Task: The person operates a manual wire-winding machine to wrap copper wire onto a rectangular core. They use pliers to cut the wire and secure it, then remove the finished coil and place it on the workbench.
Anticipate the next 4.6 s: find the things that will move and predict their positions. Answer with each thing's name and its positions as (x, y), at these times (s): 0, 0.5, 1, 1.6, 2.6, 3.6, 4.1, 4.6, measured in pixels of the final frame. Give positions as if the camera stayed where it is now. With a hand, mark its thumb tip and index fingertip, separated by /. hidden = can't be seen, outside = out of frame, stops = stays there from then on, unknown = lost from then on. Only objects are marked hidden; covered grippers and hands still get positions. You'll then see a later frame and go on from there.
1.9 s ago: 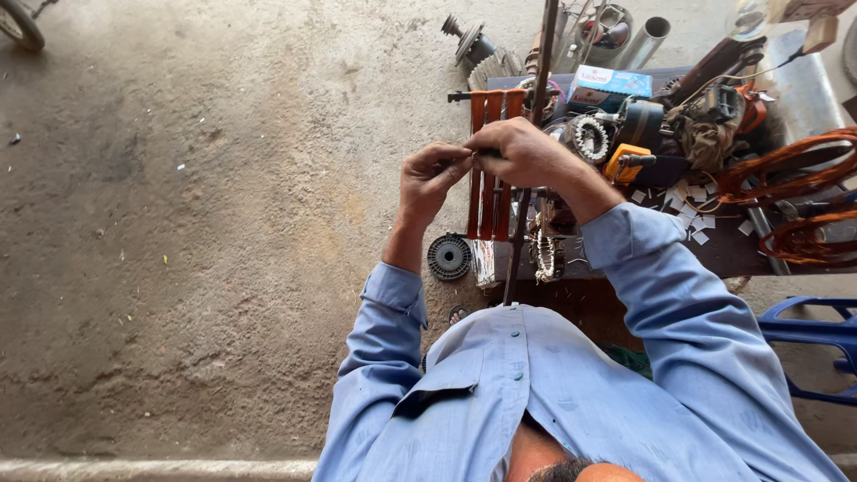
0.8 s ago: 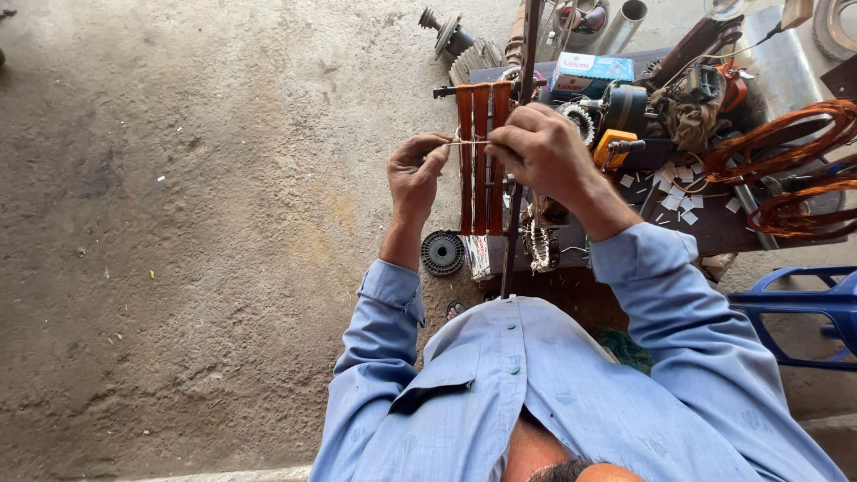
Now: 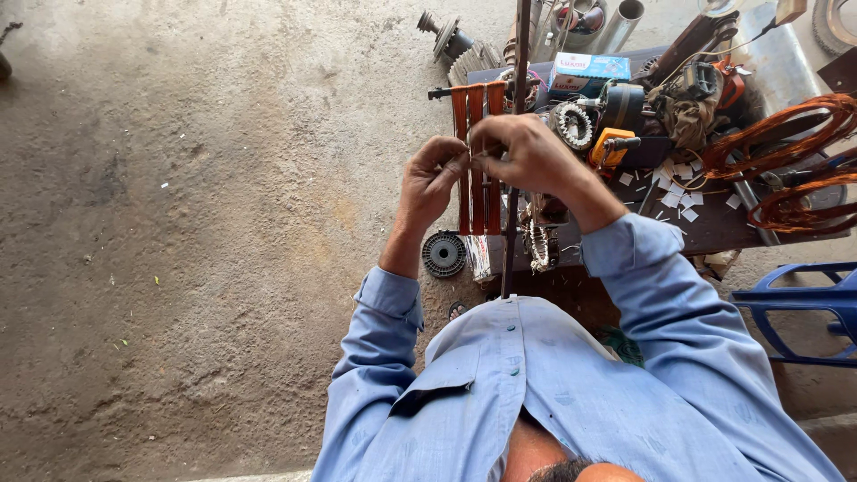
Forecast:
brass-handled scissors: hidden hidden hidden hidden (674, 205) (658, 214) (526, 225) (495, 198)
white tying string: (470, 151) (461, 150) (459, 143) (469, 143) (449, 159) (457, 147) stops
left hand: (465, 155)/(468, 150) (463, 167)/(461, 161) (458, 151)/(461, 144) (430, 146)/(433, 146) (424, 139)/(430, 137) (433, 145)/(434, 141) (434, 147)/(425, 138) (454, 155)/(449, 140)
right hand: (473, 159)/(472, 147) (467, 159)/(467, 150) (467, 153)/(466, 139) (498, 151)/(516, 151) (619, 201)/(622, 202) (664, 230)/(635, 248) (555, 263)/(551, 275) (509, 238)/(506, 247)

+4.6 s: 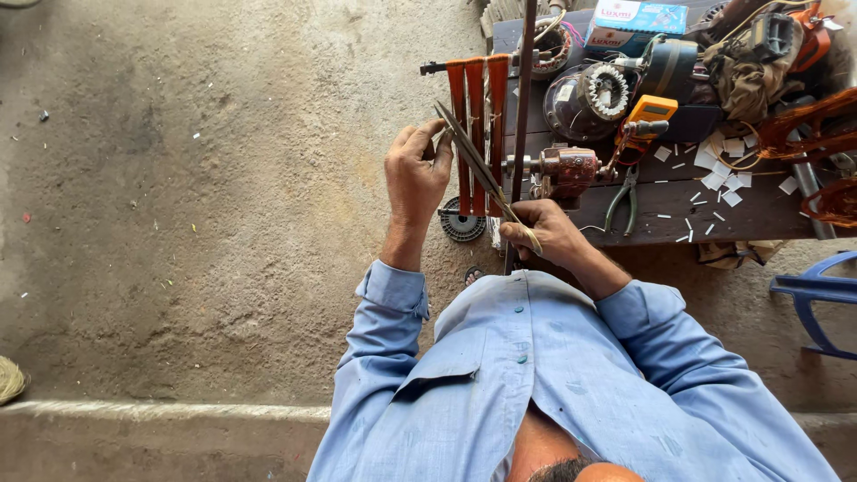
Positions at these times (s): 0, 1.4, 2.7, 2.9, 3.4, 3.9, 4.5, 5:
brass-handled scissors: (493, 185) (502, 198) (672, 208) stops
white tying string: (446, 130) hidden (526, 192) (533, 220) (631, 175) hidden hidden hidden
left hand: (449, 137)/(443, 121) (391, 150)/(391, 150) (514, 185)/(519, 182) (490, 182)/(497, 179) (362, 232)/(351, 228) (403, 226)/(406, 221) (461, 216)/(468, 206) (489, 241)/(488, 230)
right hand: (503, 230)/(505, 236) (520, 256)/(528, 247) (533, 244)/(531, 213) (556, 238)/(551, 242) (636, 188)/(641, 178) (694, 136)/(698, 118) (653, 129)/(654, 122) (653, 129)/(651, 123)

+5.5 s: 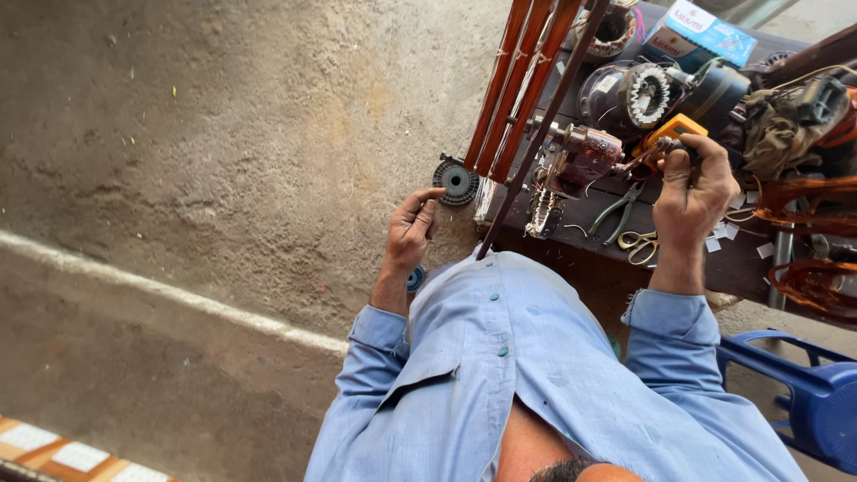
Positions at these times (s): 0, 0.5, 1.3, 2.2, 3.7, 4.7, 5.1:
winding frame with copper coils: (516, 83) (502, 118) (489, 133) (493, 139) (505, 127) (491, 116) (505, 119)
winding machine crank handle: (676, 146) (676, 142) (665, 143) (670, 119) (600, 211) (669, 171) (667, 122)
left hand: (433, 203)/(443, 193) (428, 218)/(437, 205) (415, 243)/(425, 233) (418, 264)/(432, 254) (410, 288)/(423, 281) stops
right hand: (676, 144)/(682, 139) (685, 135)/(683, 129) (682, 128)/(676, 124) (676, 101)/(673, 97) (592, 196)/(597, 187) (677, 169)/(681, 158) (663, 111)/(665, 96)

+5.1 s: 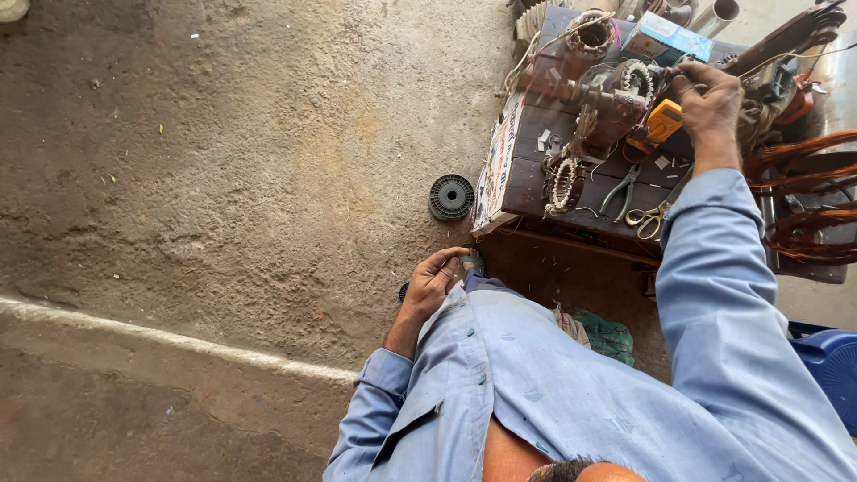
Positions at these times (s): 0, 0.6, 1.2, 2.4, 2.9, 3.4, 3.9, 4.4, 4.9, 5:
winding frame with copper coils: (542, 83) (554, 71) (533, 91) (528, 79) (528, 91) (520, 92) (516, 65) (530, 61) (522, 90) (528, 75)
winding machine crank handle: (683, 75) (622, 168) (678, 141) (626, 190) (693, 110) (668, 95) (620, 183) (677, 151) (691, 73) (678, 78)
left hand: (456, 261)/(467, 252) (456, 266)/(465, 258) (456, 264)/(467, 257) (453, 263)/(464, 255) (448, 264)/(458, 257) stops
right hand: (674, 71)/(673, 59) (611, 164)/(613, 155) (682, 144)/(682, 139) (619, 189)/(625, 181) (688, 98)/(694, 88) (653, 77)/(661, 73) (614, 174)/(618, 169) (667, 146)/(669, 139) (679, 56)/(690, 44) (669, 67)/(677, 57)

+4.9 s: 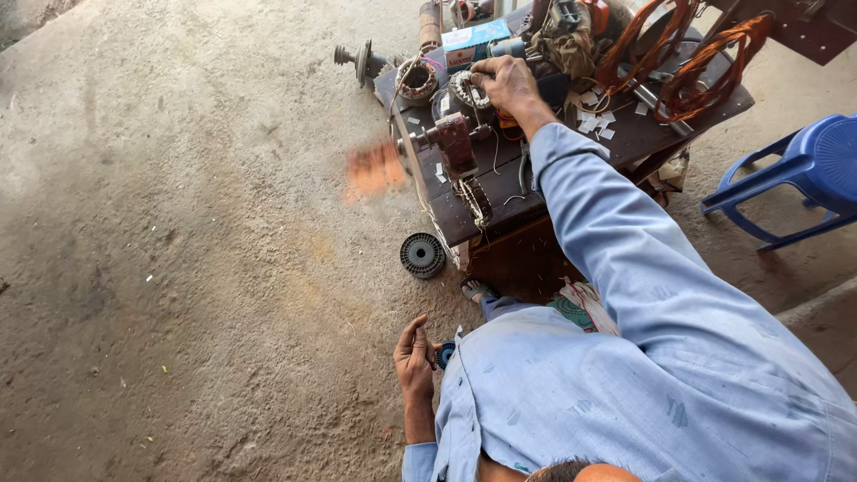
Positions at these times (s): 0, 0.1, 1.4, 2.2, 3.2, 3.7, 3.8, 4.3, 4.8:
winding frame with copper coils: (375, 169) (371, 156) (373, 152) (374, 137) (380, 137) (377, 124) (387, 147) (382, 144) (378, 137)
winding machine crank handle: (477, 75) (473, 83) (495, 85) (493, 148) (490, 69) (488, 122) (490, 129) (518, 165) (502, 85)
left hand: (421, 330)/(426, 317) (421, 331)/(426, 319) (427, 327)/(432, 314) (432, 328)/(436, 317) (437, 327)/(442, 315) stops
right hand: (457, 72)/(460, 58) (459, 81)/(461, 70) (488, 84)/(488, 73) (483, 154)/(485, 147) (477, 70)/(474, 68) (465, 122)/(472, 113) (478, 140)/(477, 129) (518, 170)/(516, 162) (501, 86)/(496, 82)

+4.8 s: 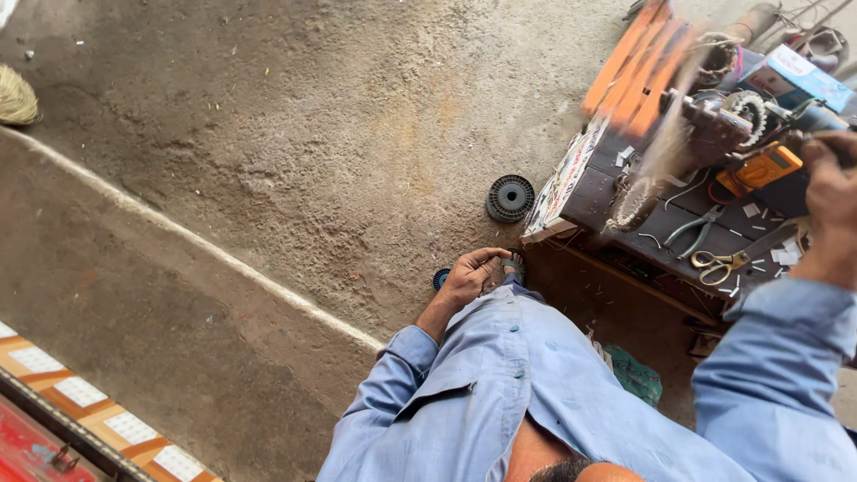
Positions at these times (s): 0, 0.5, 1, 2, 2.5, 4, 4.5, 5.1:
winding frame with copper coils: (643, 67) (641, 69) (641, 54) (644, 54) (612, 99) (630, 79) (615, 90) (623, 75)
winding machine crank handle: (810, 142) (777, 126) (698, 204) (814, 110) (733, 161) (787, 111) (705, 193) (763, 195)
right hand: (807, 142)/(807, 133) (761, 106)/(771, 95) (691, 189)/(693, 188) (802, 93)/(811, 82) (727, 159)/(722, 140) (774, 93)/(783, 81) (691, 183)/(698, 179) (758, 194)/(765, 187)

